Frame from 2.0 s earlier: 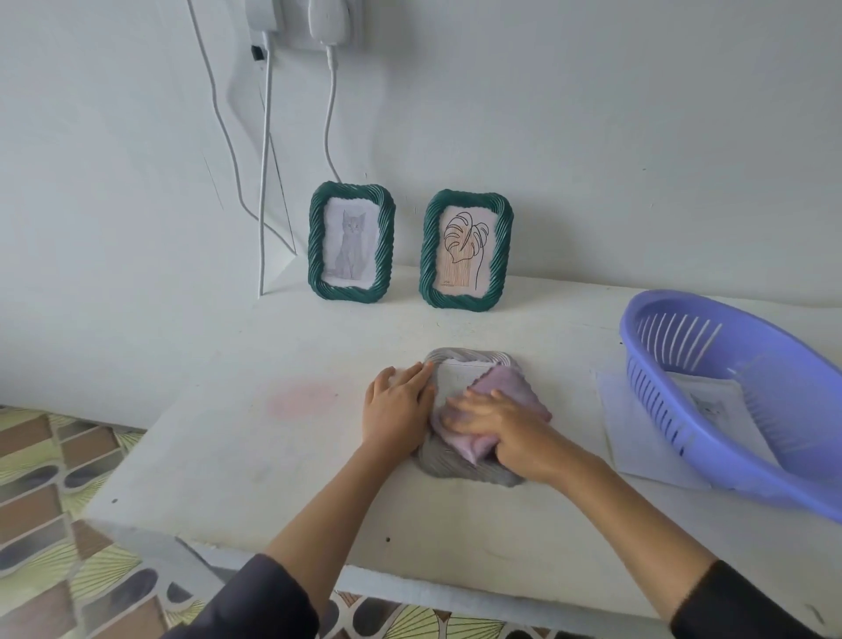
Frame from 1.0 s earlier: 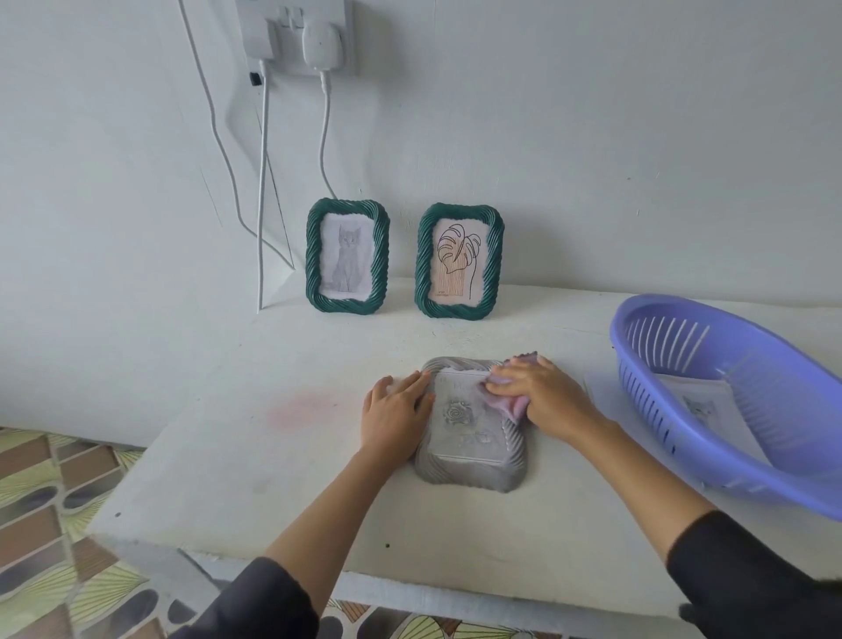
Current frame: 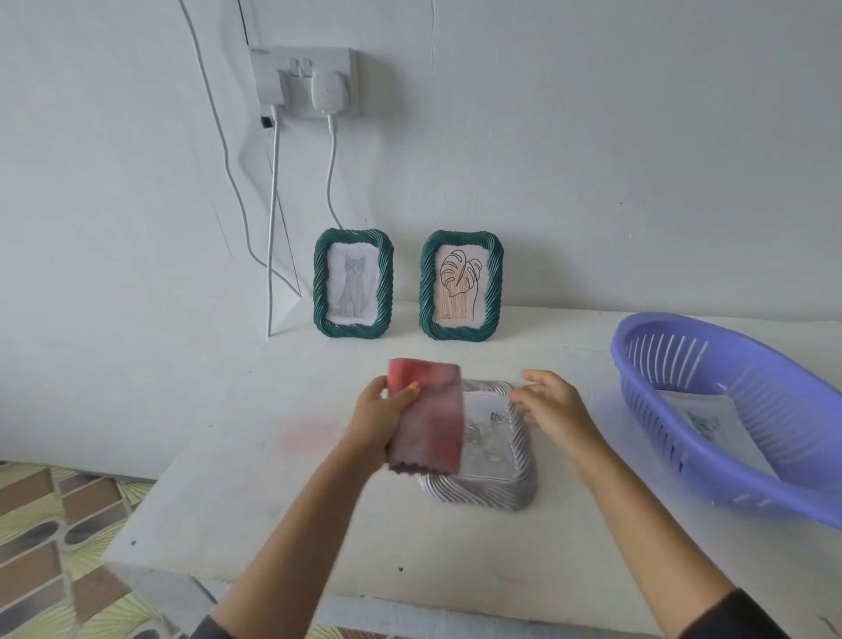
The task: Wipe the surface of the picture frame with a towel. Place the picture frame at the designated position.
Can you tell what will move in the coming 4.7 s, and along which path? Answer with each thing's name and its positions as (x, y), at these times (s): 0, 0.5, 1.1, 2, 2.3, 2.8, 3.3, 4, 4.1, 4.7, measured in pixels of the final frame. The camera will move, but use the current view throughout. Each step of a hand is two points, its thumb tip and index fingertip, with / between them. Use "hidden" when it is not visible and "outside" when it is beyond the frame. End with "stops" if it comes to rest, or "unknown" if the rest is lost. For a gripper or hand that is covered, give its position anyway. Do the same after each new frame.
pink and red towel: (426, 416) (333, 426) (306, 421) stops
grey picture frame: (482, 444) (482, 444) (482, 444) (516, 336) (571, 261) (574, 276) (566, 291) stops
left hand: (417, 387)/(411, 383) (329, 390)/(299, 365) (386, 396)/(367, 375) (467, 346)/(466, 323) (524, 280)/(523, 255) (539, 292)/(537, 273) (537, 305)/(528, 292) (535, 322)/(531, 311) stops
right hand: (509, 391)/(514, 374) (525, 436)/(534, 415) (523, 430)/(531, 420) (547, 349)/(549, 342) (601, 272)/(600, 262) (603, 282)/(609, 273) (590, 303)/(590, 295) (605, 316)/(607, 305) (607, 317)/(608, 307) (607, 317)/(613, 314)

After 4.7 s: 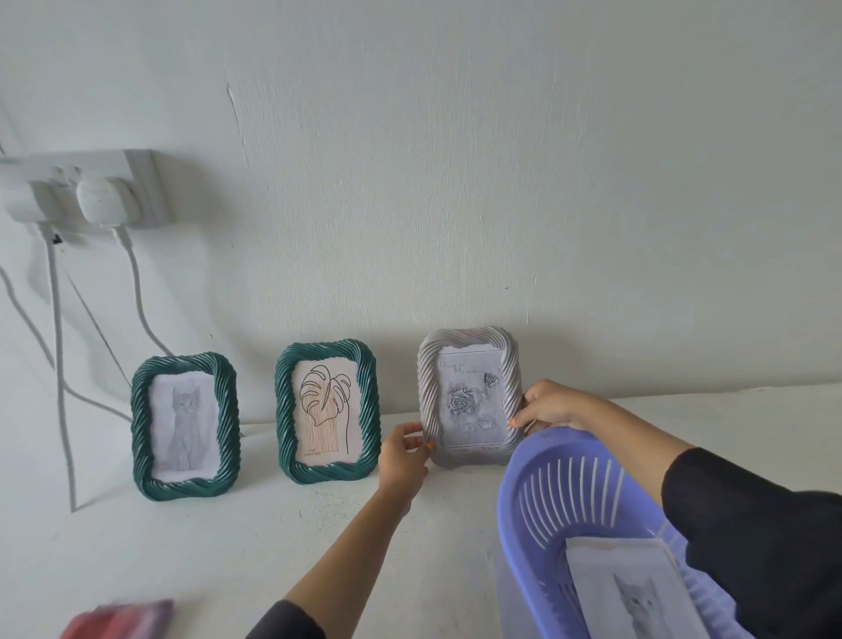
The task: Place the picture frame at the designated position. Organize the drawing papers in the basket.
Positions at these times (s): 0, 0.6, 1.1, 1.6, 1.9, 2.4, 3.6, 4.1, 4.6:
loose cat drawing paper: (508, 599) (508, 599) (508, 599) (508, 599) (508, 599) (549, 630) (498, 616) (555, 461) outside
purple plastic basket: (625, 551) (625, 551) (625, 551) (625, 551) (625, 551) (672, 572) (690, 612) outside (685, 625)
left hand: (428, 443)/(426, 429) (416, 428)/(405, 415) (411, 443)/(405, 414) (445, 604)/(446, 570) outside (530, 638)/(483, 592) (444, 610)/(437, 587) (603, 515)/(585, 484) (539, 566)/(514, 516)
right hand: (513, 426)/(517, 423) (508, 413)/(539, 411) (481, 412)/(505, 394) (476, 552)/(487, 501) (515, 619)/(500, 545) (521, 593)/(498, 534) (509, 567)/(501, 524) (590, 468)/(571, 470) (692, 619)/(688, 610)

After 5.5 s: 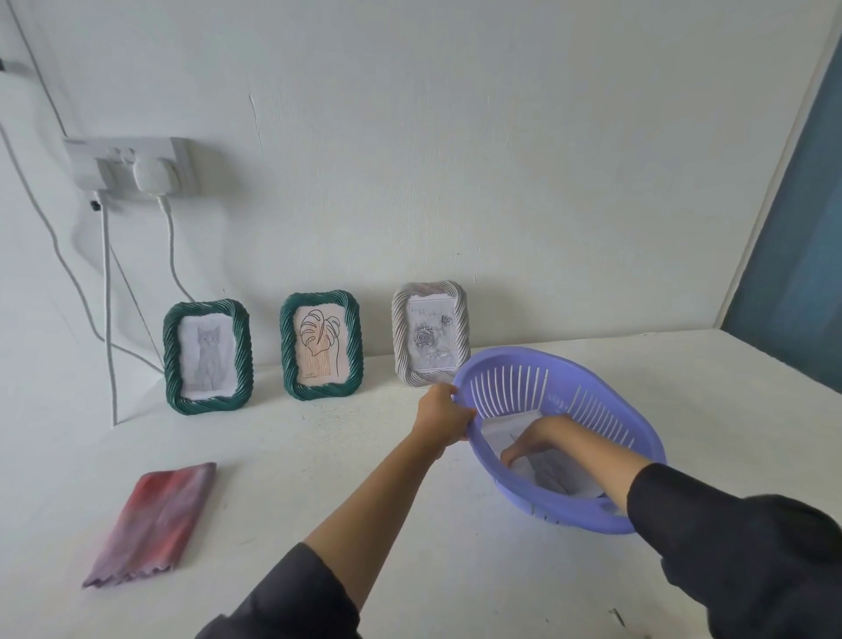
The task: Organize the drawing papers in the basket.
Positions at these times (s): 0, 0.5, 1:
right hand: (490, 464)/(534, 430) (618, 391)/(602, 372) (615, 392)/(600, 375)

